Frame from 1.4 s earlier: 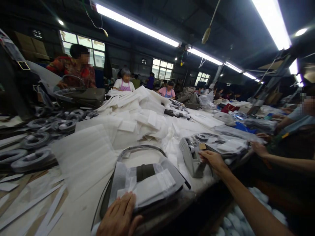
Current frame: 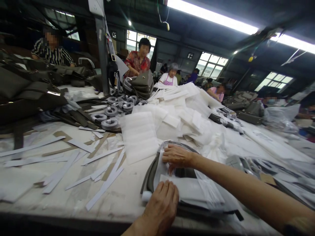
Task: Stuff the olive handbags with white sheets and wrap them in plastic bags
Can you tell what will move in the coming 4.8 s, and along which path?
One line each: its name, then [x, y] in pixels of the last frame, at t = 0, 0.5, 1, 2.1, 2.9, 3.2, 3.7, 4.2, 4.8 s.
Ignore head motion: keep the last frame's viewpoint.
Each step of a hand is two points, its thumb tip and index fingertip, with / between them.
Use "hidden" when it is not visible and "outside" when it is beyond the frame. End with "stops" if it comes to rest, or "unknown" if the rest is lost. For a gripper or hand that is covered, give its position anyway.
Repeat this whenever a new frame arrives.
brown hang tag in clear sleeve: hidden hidden hidden [109, 134] [129, 142] [129, 152] [139, 155] [146, 164] [171, 168]
spare brown hang tag in clear sleeve: hidden hidden hidden [109, 138] [125, 147] [123, 150] [114, 146] [112, 144] [112, 144]
left hand: [174, 200]/[176, 187] [173, 201]/[173, 199] unknown
right hand: [168, 171]/[167, 164] [162, 167]/[163, 169] unknown

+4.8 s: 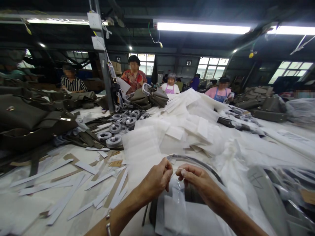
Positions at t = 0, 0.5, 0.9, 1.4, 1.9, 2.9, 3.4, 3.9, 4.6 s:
brown hang tag in clear sleeve: [175, 190] [159, 194] [161, 184] [188, 176] [185, 178] [164, 167] [156, 161] [157, 167] [155, 162]
left hand: [172, 170]/[171, 173] [173, 165]/[170, 170] [167, 161]/[167, 162] [159, 163]/[159, 168] [162, 165]/[166, 164] [158, 156]/[157, 161] [157, 152]/[159, 161] [156, 152]/[159, 161] [153, 161]/[152, 163]
right hand: [180, 173]/[178, 178] [181, 162]/[179, 166] [168, 164]/[168, 173] [178, 152]/[179, 157] [167, 170]/[168, 173] [169, 169]/[162, 162] [158, 158]/[160, 166] [156, 163]/[160, 164] [157, 159]/[158, 161]

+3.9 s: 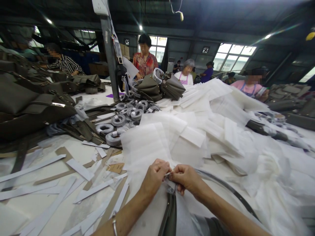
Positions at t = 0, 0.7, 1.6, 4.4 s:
brown hang tag in clear sleeve: [170, 185] [167, 177] [161, 188] [161, 188]
coiled strap in clear wrap: [105, 129] [105, 129] [104, 128] [208, 192]
left hand: [170, 163]/[172, 174] [164, 174]/[163, 177] [117, 141]/[116, 141] [105, 159]/[102, 155]
right hand: [168, 176]/[173, 177] [170, 174]/[170, 173] [196, 162]/[193, 163] [211, 187]/[204, 173]

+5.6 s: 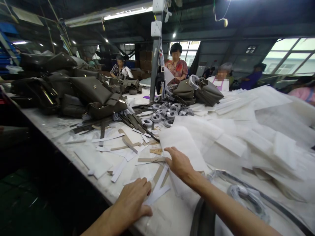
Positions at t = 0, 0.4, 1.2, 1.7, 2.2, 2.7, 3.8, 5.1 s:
olive handbag with white padding sheets: [231, 224] [231, 224] [231, 224] outside [252, 233] [254, 231] [250, 230] outside
coiled strap in clear wrap: [248, 203] [248, 203] [243, 200] [242, 189] [247, 190] [243, 188] [240, 188] [241, 183]
white cardboard strip: [155, 197] [160, 190] [293, 217] [245, 183] [231, 172] hidden [234, 176] [228, 170]
left hand: [148, 206]/[147, 196] [154, 196]/[151, 203] [241, 189]/[238, 178] [233, 178]/[233, 176] [241, 161]/[233, 170] [249, 173]/[233, 171] [243, 185]/[238, 176] [250, 178]/[240, 173]
right hand: [167, 160]/[163, 153] [185, 179]/[181, 175] [299, 213]/[294, 213] [260, 196]/[262, 199] [252, 179]/[246, 177] [254, 183]/[243, 176] [246, 181]/[247, 183] unknown

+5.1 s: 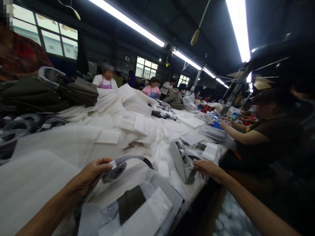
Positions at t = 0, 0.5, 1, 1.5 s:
olive handbag with white padding sheets: [132, 206] [132, 208] [112, 224] [107, 217]
left hand: [114, 165]/[113, 164] [113, 164]/[110, 162] [112, 170]/[109, 164] [108, 172]/[106, 167]
right hand: [194, 162]/[194, 166] [198, 177]/[199, 181] [125, 182]/[128, 164] [111, 170]/[123, 169]

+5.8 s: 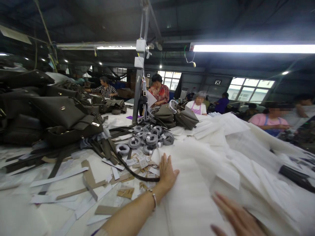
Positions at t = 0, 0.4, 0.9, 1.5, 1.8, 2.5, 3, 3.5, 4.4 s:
white foam sheet: [190, 190] [202, 177] [209, 169] [209, 169] [209, 169] hidden hidden hidden hidden
olive handbag with metal clasp: [187, 118] [187, 118] [188, 117] [182, 118] [175, 120] outside outside outside outside
left hand: [175, 173]/[169, 158] [194, 163]/[187, 155] [181, 120]/[185, 112] [172, 112]/[174, 110] [166, 107]/[168, 107] [159, 233]/[171, 231] outside outside outside

